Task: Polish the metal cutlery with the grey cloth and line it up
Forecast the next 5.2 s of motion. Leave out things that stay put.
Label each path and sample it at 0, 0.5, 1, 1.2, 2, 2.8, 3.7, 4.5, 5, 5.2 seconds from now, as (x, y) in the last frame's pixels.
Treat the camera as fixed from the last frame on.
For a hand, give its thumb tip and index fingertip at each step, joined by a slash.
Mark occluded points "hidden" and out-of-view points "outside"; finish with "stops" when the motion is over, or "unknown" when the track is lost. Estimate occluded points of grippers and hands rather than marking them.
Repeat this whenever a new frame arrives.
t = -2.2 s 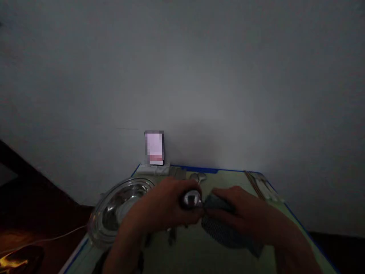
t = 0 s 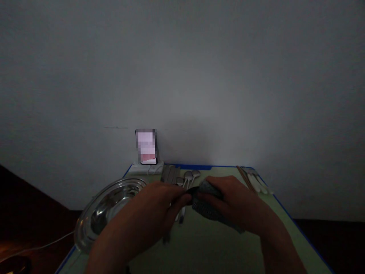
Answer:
grey cloth: (212, 204) (215, 217) (244, 204) (232, 200) (222, 207) (212, 202) (203, 217) (212, 215) (212, 215) (205, 210)
long metal spoon: (204, 195) (203, 192) (171, 164) (187, 180) (188, 169) (204, 183) (184, 181) (241, 182) (245, 185) (245, 185)
left hand: (188, 196)/(190, 202) (196, 189)/(190, 201) (140, 157)/(142, 167) (157, 162)/(160, 166) (164, 150)/(168, 157) (195, 177)/(196, 183) (170, 158)/(172, 162) (208, 203)/(206, 199) (203, 196)/(208, 193) (188, 196)/(195, 187)
right hand: (198, 194)/(203, 199) (195, 194)/(197, 201) (224, 183)/(225, 189) (217, 178)/(221, 186) (205, 187)/(207, 192) (197, 182)/(198, 189) (199, 202)/(196, 186) (241, 188)/(234, 179) (231, 192)/(226, 182) (211, 213)/(209, 193)

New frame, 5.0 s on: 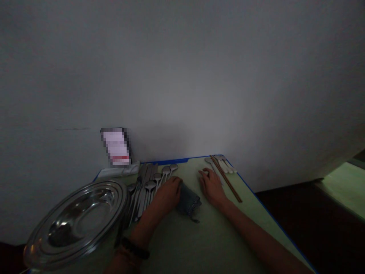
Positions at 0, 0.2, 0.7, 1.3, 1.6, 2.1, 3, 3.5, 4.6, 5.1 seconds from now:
grey cloth: (188, 201) (181, 198) (188, 184) (188, 183) (187, 182) (195, 170) (189, 176) (193, 181) (196, 177) (187, 177)
long metal spoon: hidden hidden (163, 179) (170, 173) (168, 173) (174, 179) (174, 178) (185, 184) (188, 195) (184, 193)
left hand: (178, 186)/(183, 183) (164, 189)/(171, 180) (169, 189)/(165, 184) (170, 184)/(173, 184) (168, 191)/(168, 184) (172, 190)/(174, 193) (174, 192)/(176, 199) (181, 197)/(183, 206) (185, 207)/(189, 209) (184, 199)/(185, 211)
right hand: (203, 178)/(200, 170) (186, 199)/(184, 182) (189, 189)/(192, 176) (190, 188)/(191, 175) (190, 192)/(187, 180) (203, 172)/(199, 171) (196, 175)/(194, 174) (200, 171)/(194, 177) (196, 172)/(195, 171) (187, 172)/(187, 171)

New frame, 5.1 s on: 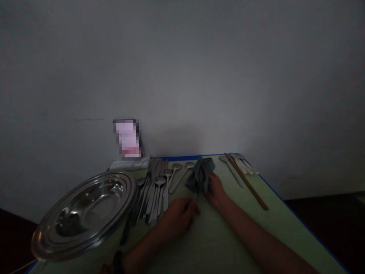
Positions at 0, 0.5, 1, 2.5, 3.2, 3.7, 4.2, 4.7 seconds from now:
long metal spoon: (196, 193) (194, 192) (197, 190) (202, 200) (191, 190) (197, 190) (193, 191) (193, 190)
left hand: (197, 199)/(198, 213) (195, 200)/(198, 213) (195, 199)/(197, 212) (188, 199)/(189, 187) (189, 200)/(190, 199) (195, 205)/(195, 207) (192, 202)/(194, 202) (192, 199)/(195, 200)
right hand: (200, 168)/(200, 168) (202, 169)/(198, 167) (203, 164)/(203, 165) (203, 163)/(201, 166) (198, 169)/(198, 164) (209, 160)/(204, 162) (202, 165)/(200, 164) (204, 163)/(201, 166)

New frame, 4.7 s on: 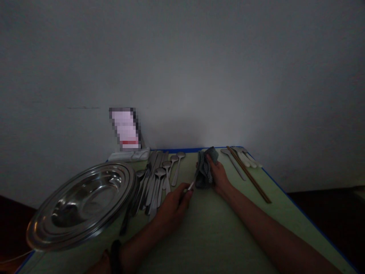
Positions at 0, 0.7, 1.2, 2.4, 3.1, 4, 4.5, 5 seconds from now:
grey cloth: (205, 167) (203, 166) (192, 150) (175, 151) (186, 145) (189, 138) (175, 149) (171, 151)
long metal spoon: (194, 183) (196, 184) (185, 168) (177, 162) (184, 162) (185, 156) (175, 152) (173, 151)
left hand: (192, 192)/(195, 192) (198, 199)/(193, 211) (188, 185)/(190, 193) (182, 180)/(184, 189) (187, 182)/(186, 193) (185, 185)/(187, 197) (178, 179)/(180, 194) (174, 176)/(175, 194)
right hand: (206, 155)/(202, 159) (205, 155)/(203, 156) (187, 146)/(187, 140) (174, 141)/(170, 143) (182, 133)/(181, 137) (190, 125)/(183, 130) (177, 135)/(171, 138) (172, 139)/(169, 140)

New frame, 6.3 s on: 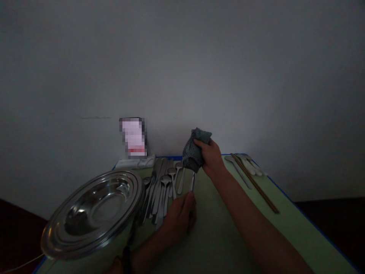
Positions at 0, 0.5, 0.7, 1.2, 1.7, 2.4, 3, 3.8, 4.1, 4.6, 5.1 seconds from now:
grey cloth: (195, 149) (199, 148) (201, 158) (207, 183) (207, 205) (209, 185) (210, 183) (210, 176) (209, 182) (207, 191) (207, 190)
long metal spoon: (194, 172) (197, 170) (196, 173) (205, 186) (199, 194) (201, 183) (203, 184) (203, 185) (198, 185) stops
left hand: (193, 191)/(193, 215) (198, 194)/(196, 213) (196, 192)/(196, 209) (201, 196)/(201, 220) (180, 180)/(178, 177) (201, 196)/(195, 188) (199, 193)/(194, 183) (201, 199)/(195, 190) (192, 188)/(191, 187) (182, 181)/(189, 181) (171, 178)/(190, 183)
right hand: (194, 139)/(196, 136) (201, 134)/(195, 136) unknown

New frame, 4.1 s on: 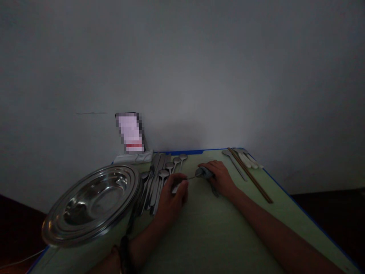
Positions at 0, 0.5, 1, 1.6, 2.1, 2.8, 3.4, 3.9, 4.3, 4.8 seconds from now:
grey cloth: (205, 175) (203, 184) (203, 184) (208, 182) (208, 182) (207, 182) (206, 182) (206, 182) (206, 181) (201, 180)
long metal spoon: (194, 178) (193, 181) (195, 180) (198, 176) (198, 177) (197, 176) (197, 176) (197, 176) (197, 176) (181, 156)
left hand: (187, 180)/(187, 180) (177, 174)/(185, 174) (167, 172)/(186, 176) (181, 177)/(185, 174) (182, 178)/(180, 166) (180, 177)/(183, 168) (180, 177)/(183, 168) (180, 176)/(183, 168) (179, 176)/(182, 168) (150, 132)/(164, 136)
right hand: (208, 173)/(199, 166) (202, 184)/(196, 179) (201, 184)/(200, 183) (199, 181)/(202, 184) (199, 184)/(202, 186) (199, 182)/(203, 185) (199, 182)/(203, 185) (199, 182)/(203, 185) (199, 182)/(202, 185) (192, 169)/(193, 173)

